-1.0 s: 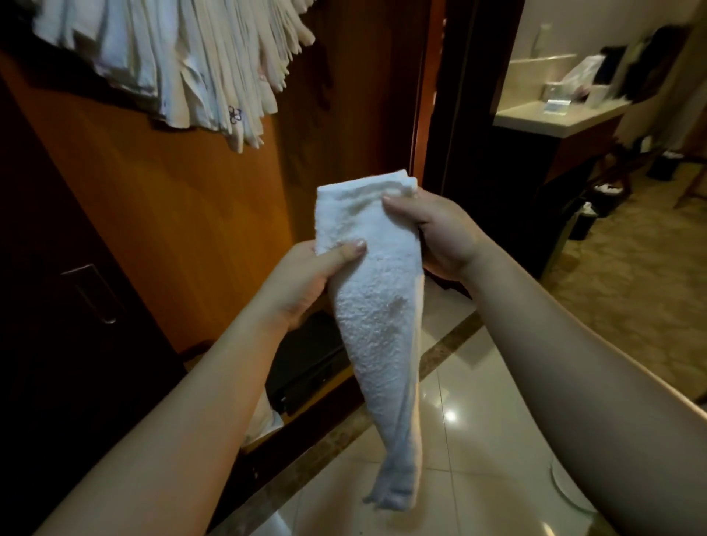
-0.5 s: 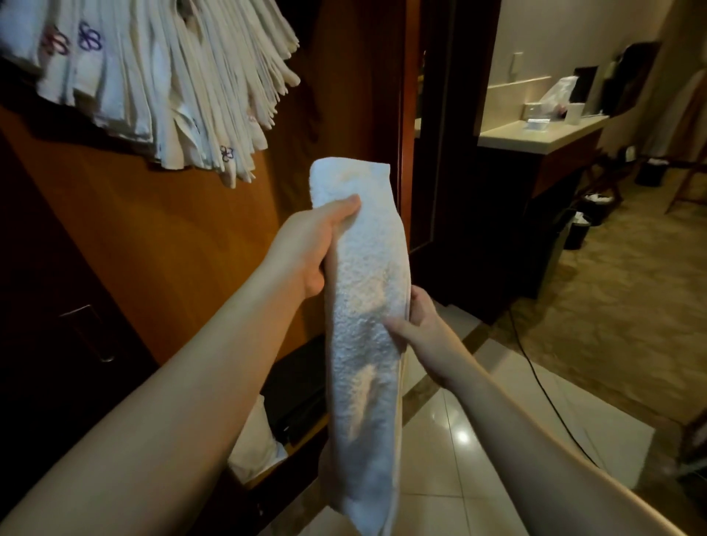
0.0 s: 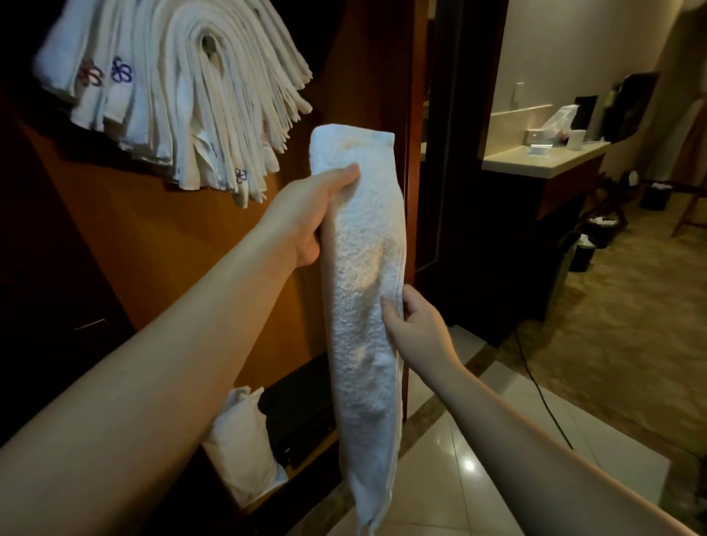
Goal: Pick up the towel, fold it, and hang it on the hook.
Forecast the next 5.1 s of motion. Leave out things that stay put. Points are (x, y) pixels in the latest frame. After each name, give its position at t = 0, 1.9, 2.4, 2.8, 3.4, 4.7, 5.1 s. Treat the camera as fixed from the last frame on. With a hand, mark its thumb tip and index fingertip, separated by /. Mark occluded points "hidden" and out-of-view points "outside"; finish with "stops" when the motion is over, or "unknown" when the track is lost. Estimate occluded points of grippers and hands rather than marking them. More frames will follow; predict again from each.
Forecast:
white hand towel: (365, 315) (346, 346) (348, 250) (359, 248) (356, 240) (367, 191) (360, 195)
left hand: (362, 174)/(356, 186) (308, 176)/(306, 187) (347, 290)/(333, 271) (328, 260)/(334, 267) (359, 284)/(347, 273) (287, 301)/(286, 282) (257, 271)/(274, 263)
right hand: (380, 294)/(373, 298) (354, 260)/(336, 271) (342, 210)/(335, 229) (367, 179)/(359, 204) (340, 172)/(343, 199) (389, 89)/(388, 99) (411, 126)/(413, 128)

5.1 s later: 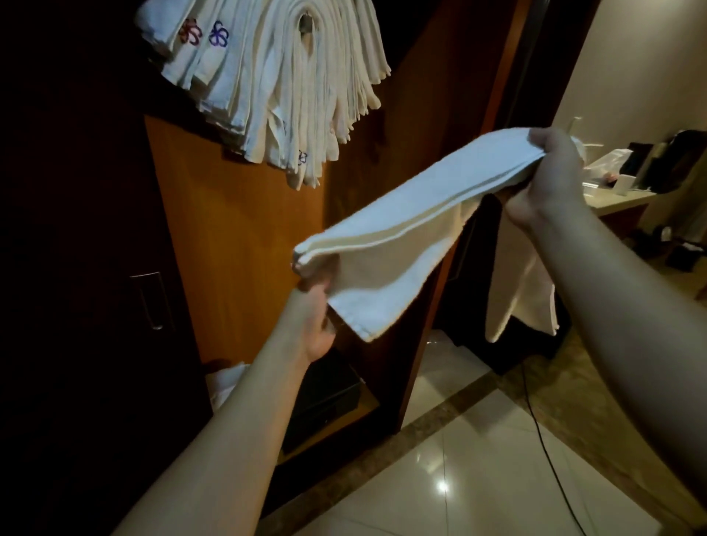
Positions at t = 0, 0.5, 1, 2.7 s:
white hand towel: (453, 199) (443, 215) (430, 228) (401, 63)
left hand: (337, 254)/(355, 249) (305, 261)/(303, 247) (283, 287)/(285, 295) (326, 70)/(338, 76)
right hand: (520, 139)/(512, 142) (522, 173)/(510, 170) (496, 184)/(495, 184) (380, 29)/(377, 95)

